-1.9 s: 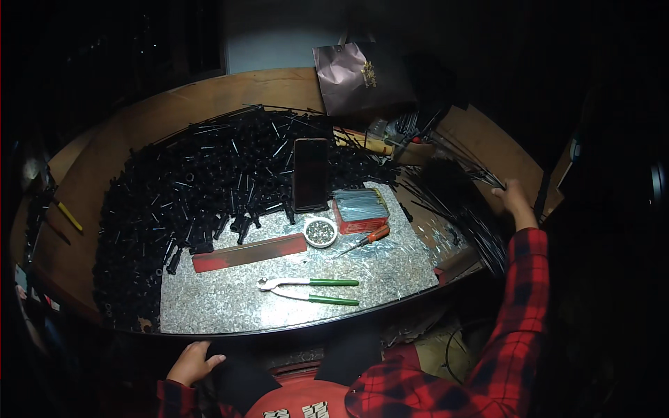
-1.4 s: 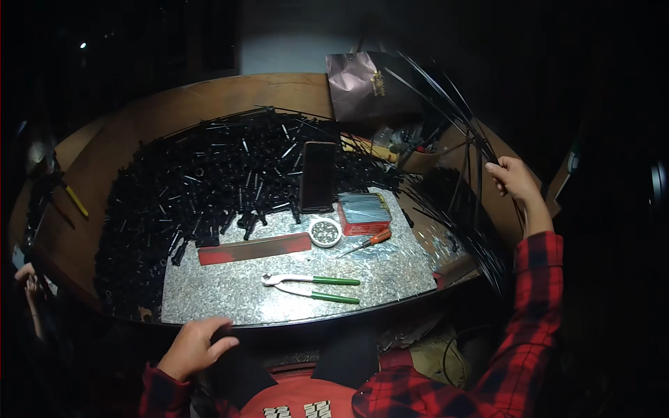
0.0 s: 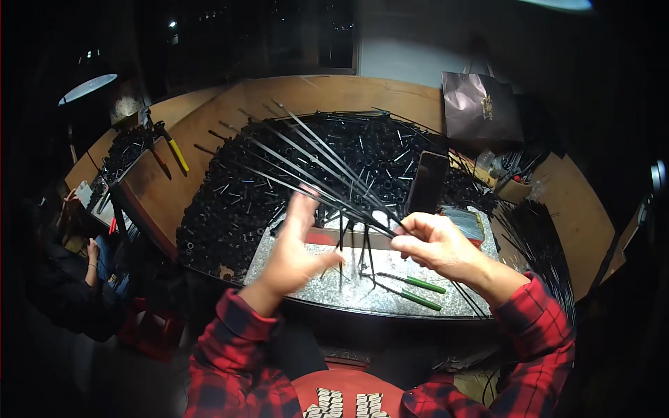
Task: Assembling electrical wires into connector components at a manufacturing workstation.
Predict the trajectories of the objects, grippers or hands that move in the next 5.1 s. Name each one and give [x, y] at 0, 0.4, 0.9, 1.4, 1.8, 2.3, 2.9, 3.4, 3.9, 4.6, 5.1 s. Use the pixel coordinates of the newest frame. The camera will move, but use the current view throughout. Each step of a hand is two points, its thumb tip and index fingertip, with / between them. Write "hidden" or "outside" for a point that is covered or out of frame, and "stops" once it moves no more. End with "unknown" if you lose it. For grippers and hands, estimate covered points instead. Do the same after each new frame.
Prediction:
bundle of thin black ribs: [361, 209] [337, 227] [280, 239] [254, 249] [253, 245] [239, 237] [255, 236] [302, 236] [364, 223] [356, 277] [359, 271]
single thin black rib: hidden hidden [487, 185] [492, 187] [447, 143] [414, 120] stops
left hand: [331, 241]/[299, 182] [361, 239]/[321, 193] [280, 205]/[279, 201] [239, 203]/[240, 198] [239, 201]/[241, 195] [230, 198]/[230, 195] [238, 199]/[238, 192] [300, 195]/[297, 187] [350, 175]/[354, 164] [359, 334]/[371, 293] [364, 323]/[371, 286]
right hand: [395, 243]/[397, 240] [366, 269]/[358, 251] [494, 210]/[497, 203] [524, 218]/[522, 218] [481, 171]/[478, 166] [427, 106]/[420, 99] [393, 293]/[388, 270] [365, 333]/[348, 320] [385, 308]/[376, 302] [357, 335]/[355, 332] [367, 342]/[367, 327]

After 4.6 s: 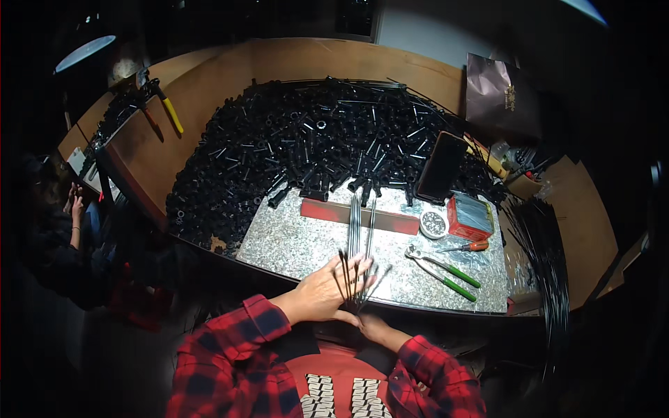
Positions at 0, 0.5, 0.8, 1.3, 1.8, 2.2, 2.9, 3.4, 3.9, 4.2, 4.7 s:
thin silver wire: hidden hidden hidden hidden [481, 203] [448, 194] [408, 199] [379, 203] [377, 200] [374, 200] hidden
left hand: [356, 319]/[372, 277] [361, 308]/[372, 269] [361, 312]/[372, 266] [365, 308]/[374, 261] [363, 314]/[372, 262] [362, 309]/[369, 262] [345, 285]/[365, 259] [348, 291]/[366, 260] [353, 309]/[365, 260] [363, 312]/[370, 262] [355, 307]/[370, 260]
right hand: [350, 317]/[349, 312] [362, 326]/[362, 310] [384, 329]/[381, 310] [478, 218]/[478, 209] [480, 218]/[482, 216] [466, 209]/[462, 203] unknown

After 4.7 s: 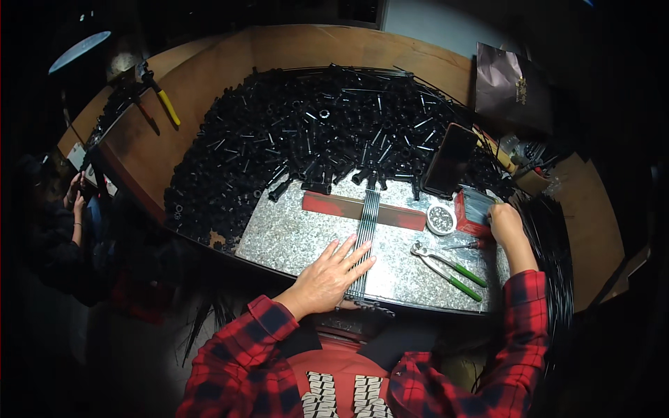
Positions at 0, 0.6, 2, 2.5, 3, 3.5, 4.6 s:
thin silver wire: [488, 209] [424, 190] [389, 197] [384, 194] stops
left hand: [357, 305]/[374, 257] [361, 306]/[370, 256] [344, 278]/[368, 257] unknown
right hand: [493, 216]/[495, 217] [439, 205]/[434, 201] [407, 202]/[406, 201] [402, 197]/[400, 195] stops

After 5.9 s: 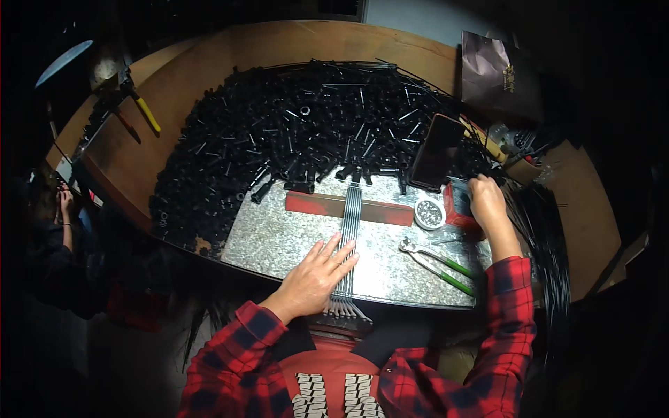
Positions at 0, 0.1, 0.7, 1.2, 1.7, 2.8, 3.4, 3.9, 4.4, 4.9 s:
bundle of thin black ribs: [348, 246] [351, 246] [335, 256] [337, 261] [346, 263] [349, 271] [356, 282] [352, 287] [457, 277] [340, 261]
thin silver wire: hidden [483, 192] [481, 189] [438, 230] [405, 273] [410, 276] [388, 297] hidden hidden hidden
left hand: [340, 296]/[358, 255] [340, 299]/[359, 255] [369, 329]/[386, 275] [380, 293]/[381, 278] [376, 282]/[387, 263] [379, 295]/[385, 282] [386, 318]/[390, 293] [358, 317]/[375, 274] [408, 305]/[403, 287] [300, 230]/[312, 232]
right hand: [473, 192]/[469, 188] [486, 204]/[484, 205] [484, 202]/[488, 198] [457, 231]/[450, 211] [452, 288]/[430, 275] [453, 286]/[435, 272] [429, 306]/[410, 289] [393, 303]/[389, 293] [588, 142]/[583, 96] [336, 318]/[328, 297]

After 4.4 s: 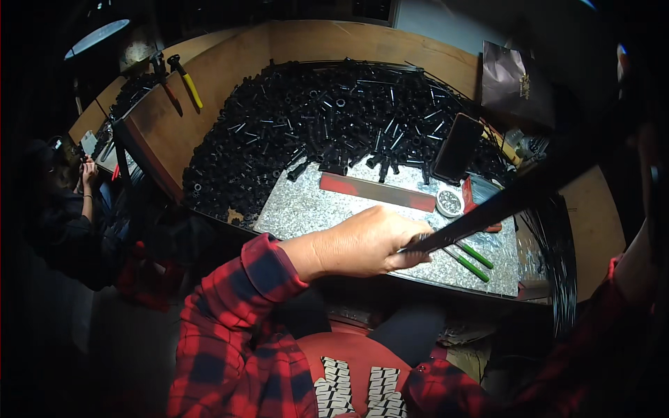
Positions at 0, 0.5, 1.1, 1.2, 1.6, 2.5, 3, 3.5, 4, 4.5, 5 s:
bundle of thin black ribs: [470, 222] [361, 234] [453, 217] [450, 220] [394, 254] [378, 261] [377, 263] [373, 266] [371, 270] stops
black plastic tubular connector: hidden hidden hidden hidden hidden hidden [308, 139] [351, 200] [355, 217] [346, 220] [351, 222]
left hand: [427, 262]/[422, 246] [327, 203]/[337, 206] [384, 295]/[392, 295] [384, 295]/[390, 290] [386, 230]/[383, 182] [317, 156]/[324, 140] [313, 148]/[314, 146] [353, 201]/[357, 190] [365, 221]/[364, 205] [343, 214]/[350, 201] [347, 218]/[353, 204]
right hand: [559, 110]/[554, 79] [358, 282]/[350, 264] [434, 209]/[416, 225] [413, 229]/[405, 241] [358, 283]/[360, 278] [371, 253]/[369, 262] [371, 257]/[367, 262] [366, 252]/[363, 261] stops

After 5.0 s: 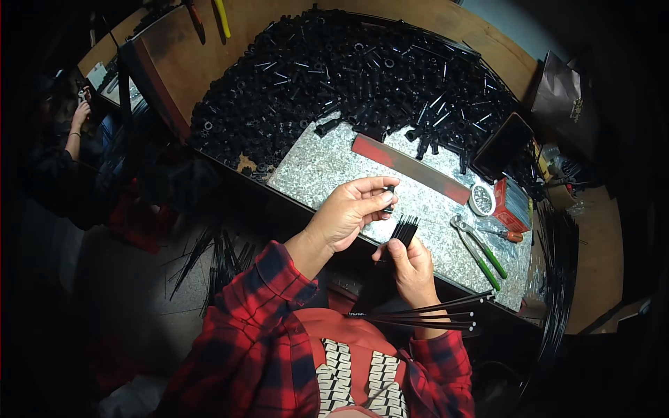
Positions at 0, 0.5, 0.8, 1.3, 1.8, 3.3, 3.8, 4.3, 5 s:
bundle of thin black ribs: [393, 256] [392, 255] [392, 254] [391, 253] [391, 253] [380, 267] [380, 268] [381, 266] [377, 261]
black plastic tubular connector: [389, 200] [390, 201] [392, 198] [395, 206] [398, 207] [387, 219] [384, 216] [387, 217] [397, 213]
left hand: [387, 195]/[395, 180] [388, 197]/[396, 183] [388, 194]/[397, 182] [391, 199]/[400, 190] [386, 217]/[397, 206] [378, 229]/[388, 223] [371, 219]/[390, 218] [376, 220]/[396, 220] [382, 216]/[400, 214]

